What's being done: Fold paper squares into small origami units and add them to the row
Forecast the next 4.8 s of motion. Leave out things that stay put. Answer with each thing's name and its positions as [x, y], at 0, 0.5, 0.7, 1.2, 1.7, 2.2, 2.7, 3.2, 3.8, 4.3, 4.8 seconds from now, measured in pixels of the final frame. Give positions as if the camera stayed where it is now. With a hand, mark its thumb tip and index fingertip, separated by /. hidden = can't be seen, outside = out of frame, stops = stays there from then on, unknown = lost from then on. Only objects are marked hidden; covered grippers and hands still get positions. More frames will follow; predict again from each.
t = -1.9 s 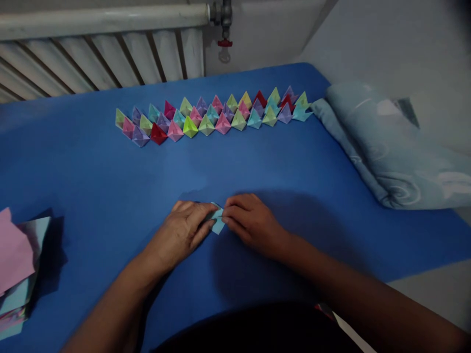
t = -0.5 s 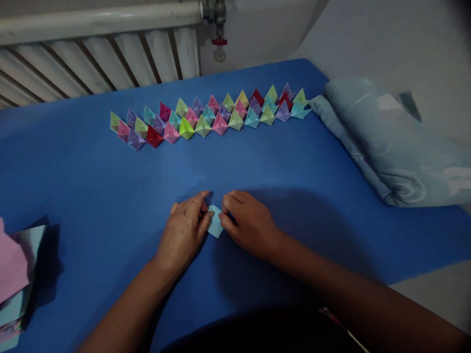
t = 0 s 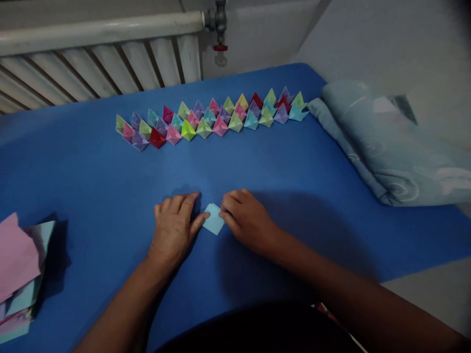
light blue folded origami paper: [213, 219] [214, 219] [216, 221] [214, 220] [216, 218] [215, 215] [211, 205] [210, 202] [214, 207] [210, 211] [210, 208]
left hand: [207, 212]/[198, 192] [202, 215]/[198, 195] [206, 221]/[216, 213] [199, 233]/[212, 222] [211, 213]/[208, 206] [206, 215]/[206, 216] [205, 207]/[199, 205] [203, 208]/[203, 209] [207, 210]/[212, 210] [207, 205]/[206, 197] [208, 202]/[204, 193]
right hand: [222, 212]/[223, 216] [227, 211]/[230, 215] [226, 212]/[228, 214] [225, 212]/[230, 214] [229, 210]/[228, 209] [225, 213]/[218, 208] [223, 206]/[213, 198] [220, 198]/[219, 200] [222, 199]/[220, 205] [216, 201]/[216, 203] [215, 204]/[214, 200]

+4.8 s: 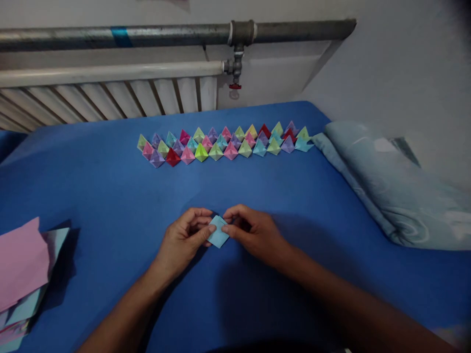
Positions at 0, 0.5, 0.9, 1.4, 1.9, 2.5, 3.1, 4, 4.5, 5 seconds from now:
light blue folded origami paper: [219, 231] [219, 227] [218, 230] [218, 233] [217, 237] [215, 231] [204, 222] [224, 227] [225, 230] [224, 220]
left hand: [218, 225]/[214, 216] [219, 226]/[215, 217] [219, 224]/[219, 219] [221, 226]/[220, 223] [218, 224]/[218, 228] [214, 221]/[213, 224] [198, 209]/[194, 215] [209, 218]/[203, 222] [218, 230]/[213, 225] [218, 227]/[212, 225]
right hand: [224, 227]/[223, 223] [226, 223]/[224, 226] [226, 223]/[224, 230] [225, 225]/[221, 228] [224, 225]/[221, 228] [222, 226]/[223, 234] [232, 210]/[229, 214] [219, 232]/[222, 239] [225, 229]/[230, 239] [224, 222]/[225, 229]

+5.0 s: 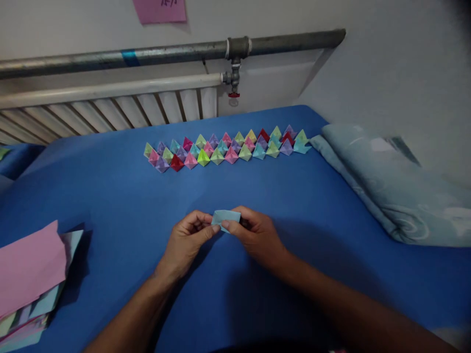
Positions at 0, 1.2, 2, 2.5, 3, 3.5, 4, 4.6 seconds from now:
light blue folded origami paper: [225, 220] [217, 239] [218, 236] [216, 232] stops
left hand: [219, 226]/[214, 224] [203, 243]/[215, 234] [209, 242]/[214, 238] [208, 238]/[210, 236] [208, 238]/[213, 236] [209, 236]/[220, 233] [211, 238]/[219, 228] [214, 231]/[216, 230]
right hand: [225, 221]/[226, 228] [232, 244]/[224, 240] [229, 238]/[223, 238] [227, 234]/[226, 237] [228, 233]/[224, 238] [228, 234]/[225, 240] [226, 235]/[224, 237] [226, 228]/[226, 235]

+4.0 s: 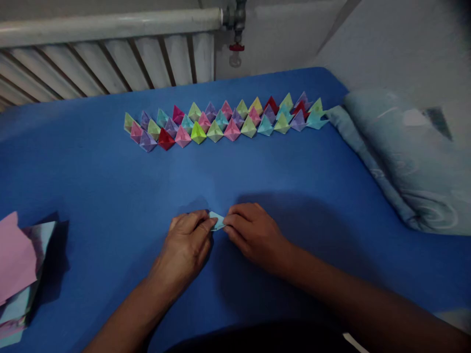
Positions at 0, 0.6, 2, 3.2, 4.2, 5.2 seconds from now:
light blue folded origami paper: [216, 221] [217, 219] [215, 222] [220, 224] [214, 217] [205, 212]
left hand: [208, 229]/[218, 217] [212, 221]/[215, 219] [204, 227]/[215, 219] [217, 231]/[218, 226] [208, 221]/[211, 219] [202, 214]/[204, 213]
right hand: [226, 226]/[224, 227] [227, 218]/[226, 225] [222, 219]/[229, 221] [223, 221]/[230, 218] [230, 192]/[232, 194] [208, 213]/[204, 206]

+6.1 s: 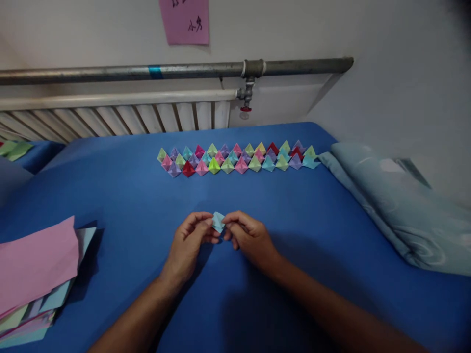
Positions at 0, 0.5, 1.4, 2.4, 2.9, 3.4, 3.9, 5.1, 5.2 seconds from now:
light blue folded origami paper: [219, 223] [219, 233] [227, 232] [216, 234] [213, 241] stops
left hand: [214, 218]/[213, 217] [224, 234]/[218, 218] [227, 233]/[223, 245] [214, 226]/[208, 236] [208, 240]/[205, 244] [206, 247]/[214, 243] [209, 245]/[210, 244] [209, 240]/[210, 239] [210, 239]/[209, 240]
right hand: [228, 224]/[221, 223] [219, 228]/[221, 231] [226, 224]/[228, 230] [224, 240]/[217, 238] [220, 251]/[214, 249] [218, 251]/[214, 246] [217, 248]/[217, 245] [222, 240]/[222, 245] [222, 240]/[222, 244]

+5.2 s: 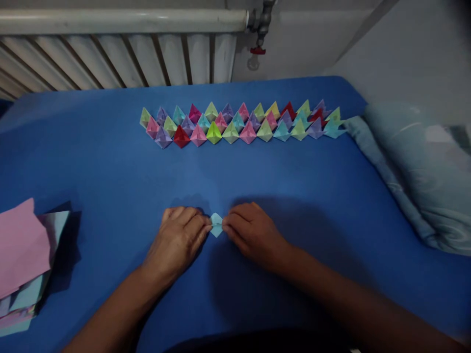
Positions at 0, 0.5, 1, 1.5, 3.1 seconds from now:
left hand: [211, 224]/[210, 224] [211, 225]/[210, 223] [209, 220]/[207, 226] [208, 218]/[206, 224] [198, 244]/[210, 221]
right hand: [225, 224]/[225, 227] [226, 222]/[225, 225] [225, 219]/[225, 225] [224, 216]/[227, 224] [228, 217]/[233, 219]

